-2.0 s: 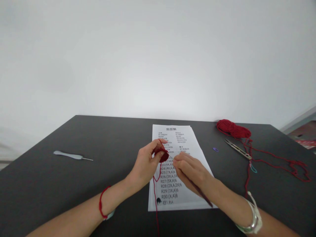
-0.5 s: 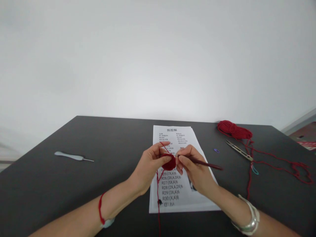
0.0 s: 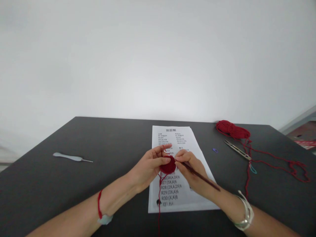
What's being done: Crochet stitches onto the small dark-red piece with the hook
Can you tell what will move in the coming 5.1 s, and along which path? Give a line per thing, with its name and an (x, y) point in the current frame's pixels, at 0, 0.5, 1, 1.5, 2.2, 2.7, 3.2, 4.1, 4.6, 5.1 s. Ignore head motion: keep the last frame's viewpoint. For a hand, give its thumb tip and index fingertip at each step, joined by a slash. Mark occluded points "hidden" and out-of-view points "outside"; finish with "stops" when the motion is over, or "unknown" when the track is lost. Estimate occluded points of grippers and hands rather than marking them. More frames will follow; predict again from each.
small dark-red crochet piece: (168, 165) (163, 161) (162, 165) (168, 162) (166, 164) (167, 163) (167, 164) (168, 164) (164, 157) (164, 159)
crochet hook with dark-red wooden handle: (193, 172) (200, 158) (197, 156) (190, 154) (199, 160) (197, 158) (199, 170) (183, 188) (190, 183) (196, 162)
left hand: (172, 159)/(172, 146) (170, 158)/(171, 146) (169, 164)/(174, 153) (172, 159)/(171, 149) (171, 158)/(169, 145) (170, 158)/(168, 145) (171, 157)/(169, 144) (173, 158)/(172, 147) (164, 153)/(167, 154) (165, 154)/(166, 156)
right hand: (177, 163)/(177, 164) (184, 156)/(186, 157) (186, 157)/(190, 157) (180, 151)/(183, 155) (181, 157)/(185, 161) (183, 155)/(186, 158) (180, 162)/(182, 166) (175, 164)/(169, 170) (174, 166)/(175, 170) (179, 158)/(182, 160)

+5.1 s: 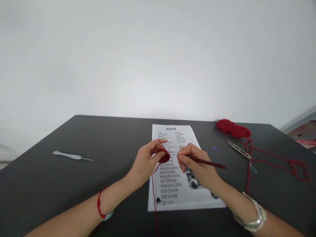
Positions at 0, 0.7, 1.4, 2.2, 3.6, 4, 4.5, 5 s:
small dark-red crochet piece: (164, 157) (168, 161) (162, 163) (168, 161) (166, 158) (169, 161) (170, 164) (173, 169)
crochet hook with dark-red wooden handle: (197, 160) (196, 159) (203, 159) (191, 153) (204, 157) (199, 166) (192, 160) (191, 157)
left hand: (166, 152)/(166, 154) (172, 156)/(171, 143) (169, 160)/(173, 148) (171, 158)/(172, 148) (168, 155)/(167, 155) (172, 156)/(171, 142) (174, 158)/(171, 142) (179, 164)/(176, 148)
right hand: (179, 156)/(182, 158) (181, 157)/(182, 158) (186, 161)/(188, 159) (180, 150)/(184, 155) (185, 152)/(188, 156) (182, 155)/(180, 155) (173, 158)/(177, 156) (174, 152)/(177, 159)

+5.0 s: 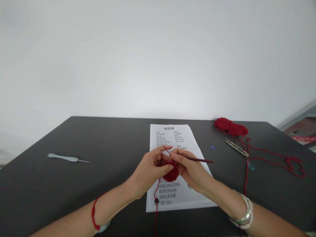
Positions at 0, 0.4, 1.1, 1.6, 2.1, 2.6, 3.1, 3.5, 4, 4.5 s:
small dark-red crochet piece: (171, 171) (171, 172) (167, 167) (164, 164) (164, 164) (164, 162) (166, 164) (167, 166) (166, 168) (165, 164)
crochet hook with dark-red wooden handle: (189, 159) (189, 159) (199, 156) (203, 163) (203, 162) (202, 165) (192, 155) (188, 156) (194, 156) (193, 156)
left hand: (177, 167)/(174, 149) (178, 168)/(174, 149) (171, 163)/(169, 145) (169, 157)/(167, 142) (169, 157)/(167, 142) (168, 157)/(169, 145) (171, 159)/(168, 142) (172, 162)/(165, 138) (173, 165)/(162, 135) (170, 161)/(164, 138)
right hand: (171, 154)/(175, 161) (171, 153)/(174, 160) (184, 147)/(180, 149) (186, 153)/(190, 161) (185, 152)/(190, 161) (182, 156)/(186, 164) (182, 147)/(186, 156) (179, 149)/(182, 158) (181, 150)/(187, 158) (181, 150)/(186, 157)

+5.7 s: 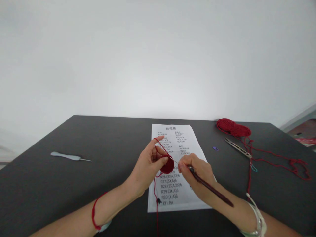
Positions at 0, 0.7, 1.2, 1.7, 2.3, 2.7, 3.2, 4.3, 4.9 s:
crochet hook with dark-red wooden handle: (199, 180) (194, 179) (193, 166) (199, 163) (194, 158) (189, 155) (191, 154) (200, 156) (201, 157)
left hand: (170, 158)/(165, 139) (174, 161)/(167, 139) (170, 154)/(159, 131) (166, 153)/(160, 132) (173, 157)/(164, 136) (172, 158)/(167, 139) (171, 156)/(165, 136) (171, 156)/(165, 138) (174, 156)/(167, 139)
right hand: (181, 163)/(182, 173) (176, 167)/(174, 169) (178, 159)/(179, 161) (180, 158)/(183, 163) (180, 155)/(182, 156) (181, 152)/(182, 155) (183, 150)/(187, 155) (185, 154)/(190, 158) (184, 155)/(189, 158)

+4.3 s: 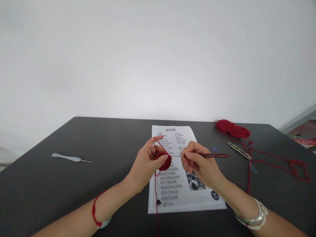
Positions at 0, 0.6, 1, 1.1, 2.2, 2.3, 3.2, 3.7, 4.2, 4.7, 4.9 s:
small dark-red crochet piece: (164, 161) (166, 163) (168, 162) (168, 163) (164, 162) (164, 162) (169, 166) (169, 166) (169, 165) (163, 164) (162, 166)
crochet hook with dark-red wooden handle: (198, 155) (199, 157) (189, 154) (190, 154) (201, 160) (201, 160) (192, 156) (196, 164) (197, 170) (202, 166) (205, 167)
left hand: (170, 155)/(164, 138) (173, 156)/(167, 140) (173, 158)/(168, 140) (173, 159)/(168, 140) (171, 157)/(167, 141) (171, 157)/(166, 141) (173, 162)/(160, 134) (175, 162)/(162, 134) (172, 160)/(168, 138) (169, 160)/(169, 136) (168, 164)/(171, 140)
right hand: (184, 154)/(189, 158) (183, 155)/(188, 158) (182, 151)/(188, 156) (182, 151)/(188, 156) (182, 157)/(188, 161) (181, 157)/(187, 161) (179, 154)/(184, 159) (177, 159)/(179, 161) (179, 162)/(180, 163) (182, 163)/(185, 163) (184, 165)/(186, 166)

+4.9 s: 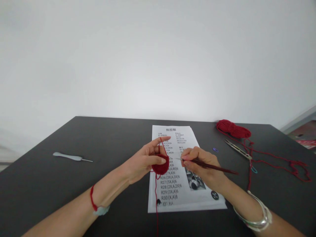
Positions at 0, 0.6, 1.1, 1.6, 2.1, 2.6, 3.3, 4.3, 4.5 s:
small dark-red crochet piece: (161, 165) (169, 165) (168, 163) (167, 162) (167, 162) (168, 164) (164, 157) (168, 165) (168, 164)
crochet hook with dark-red wooden handle: (204, 165) (189, 154) (192, 153) (199, 160) (196, 177) (187, 184) (196, 162) (185, 184) (194, 167)
left hand: (167, 162)/(171, 139) (174, 159)/(172, 141) (171, 157)/(170, 141) (170, 156)/(167, 140) (169, 155)/(166, 141) (173, 159)/(170, 144) (163, 153)/(168, 147) (174, 159)/(172, 143) (173, 159)/(172, 144)
right hand: (183, 163)/(185, 165) (180, 150)/(182, 153) (182, 151)/(184, 153) (181, 156)/(184, 159) (180, 164)/(179, 169) (172, 168)/(167, 172) (179, 155)/(181, 162) (174, 166)/(171, 171) (178, 160)/(179, 160)

